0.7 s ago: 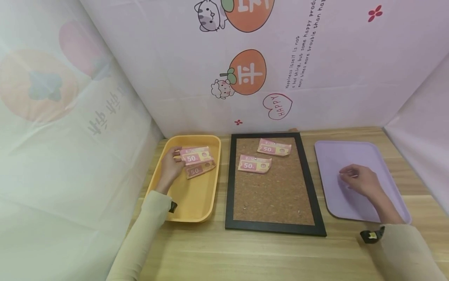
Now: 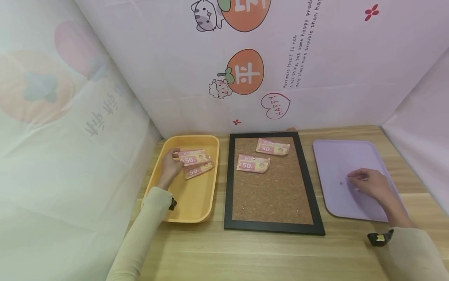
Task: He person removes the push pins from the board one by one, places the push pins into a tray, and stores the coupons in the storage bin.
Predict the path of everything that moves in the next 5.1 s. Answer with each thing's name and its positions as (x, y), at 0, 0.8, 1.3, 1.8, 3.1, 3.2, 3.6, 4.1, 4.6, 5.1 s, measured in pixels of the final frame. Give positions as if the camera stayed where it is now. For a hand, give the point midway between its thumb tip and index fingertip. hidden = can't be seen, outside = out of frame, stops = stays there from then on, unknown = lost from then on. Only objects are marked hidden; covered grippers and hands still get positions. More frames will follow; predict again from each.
left hand: (185, 156) (185, 158) (186, 161) (187, 161) (191, 151) (193, 150) (205, 148) (221, 148) (231, 149) (235, 150)
right hand: (356, 179) (360, 183) (358, 184) (358, 182) (341, 162) (337, 160) (323, 155) (313, 152) (301, 151) (294, 152)

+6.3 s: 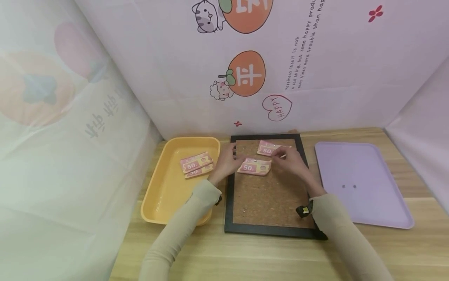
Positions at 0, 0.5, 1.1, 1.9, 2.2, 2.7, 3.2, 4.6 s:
left hand: (245, 149) (251, 154) (251, 156) (251, 162) (251, 166) (249, 165) stops
right hand: (277, 157) (271, 159) (267, 161) (263, 160) stops

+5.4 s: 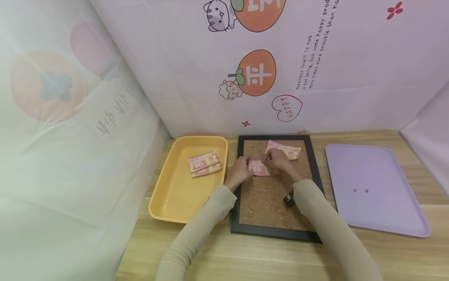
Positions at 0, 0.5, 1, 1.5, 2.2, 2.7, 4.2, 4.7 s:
pink 50 coupon: (263, 168) (263, 167) (263, 168) (262, 167) (264, 168) (266, 170) (252, 158) (237, 154)
small metal push pin: (265, 161) (264, 160) (265, 160) (263, 159) (265, 158) (269, 158) (278, 152) (285, 150)
left hand: (255, 164) (256, 163) (258, 163) (256, 163) (256, 164) (258, 164) (242, 155) (228, 151)
right hand: (269, 161) (269, 161) (269, 161) (268, 161) (271, 161) (273, 160) (283, 154) (290, 151)

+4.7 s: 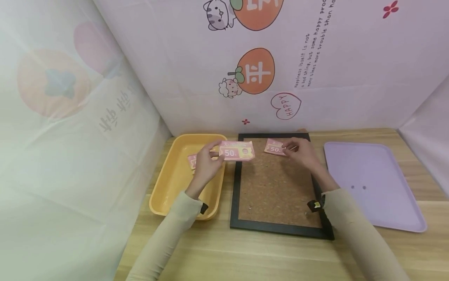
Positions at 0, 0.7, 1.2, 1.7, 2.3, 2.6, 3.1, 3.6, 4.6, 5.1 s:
pink 50 coupon: (236, 151) (212, 150) (202, 153) (201, 154) (200, 160) (200, 161) (201, 162) stops
small metal push pin: (283, 148) (298, 147) (311, 148) (327, 151) (347, 159) (353, 164) (355, 170) (356, 175) (360, 175) (359, 178)
left hand: (228, 148) (205, 148) (196, 150) (194, 152) (192, 157) (191, 160) (192, 163) (192, 165) (193, 167) (191, 162)
right hand: (288, 149) (302, 147) (315, 148) (332, 152) (352, 159) (358, 164) (361, 170) (364, 176) (366, 174) (367, 170)

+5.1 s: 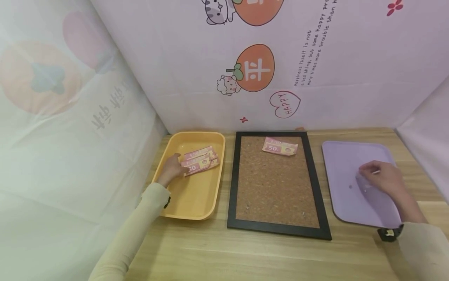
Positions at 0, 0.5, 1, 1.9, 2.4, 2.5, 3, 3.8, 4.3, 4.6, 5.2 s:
left hand: (188, 161) (192, 149) (209, 139) (244, 136) (253, 138) (254, 139) (261, 141) (269, 146) (270, 147) stops
right hand: (366, 170) (359, 161) (346, 150) (319, 140) (309, 141) (307, 141) (299, 141) (290, 145) stops

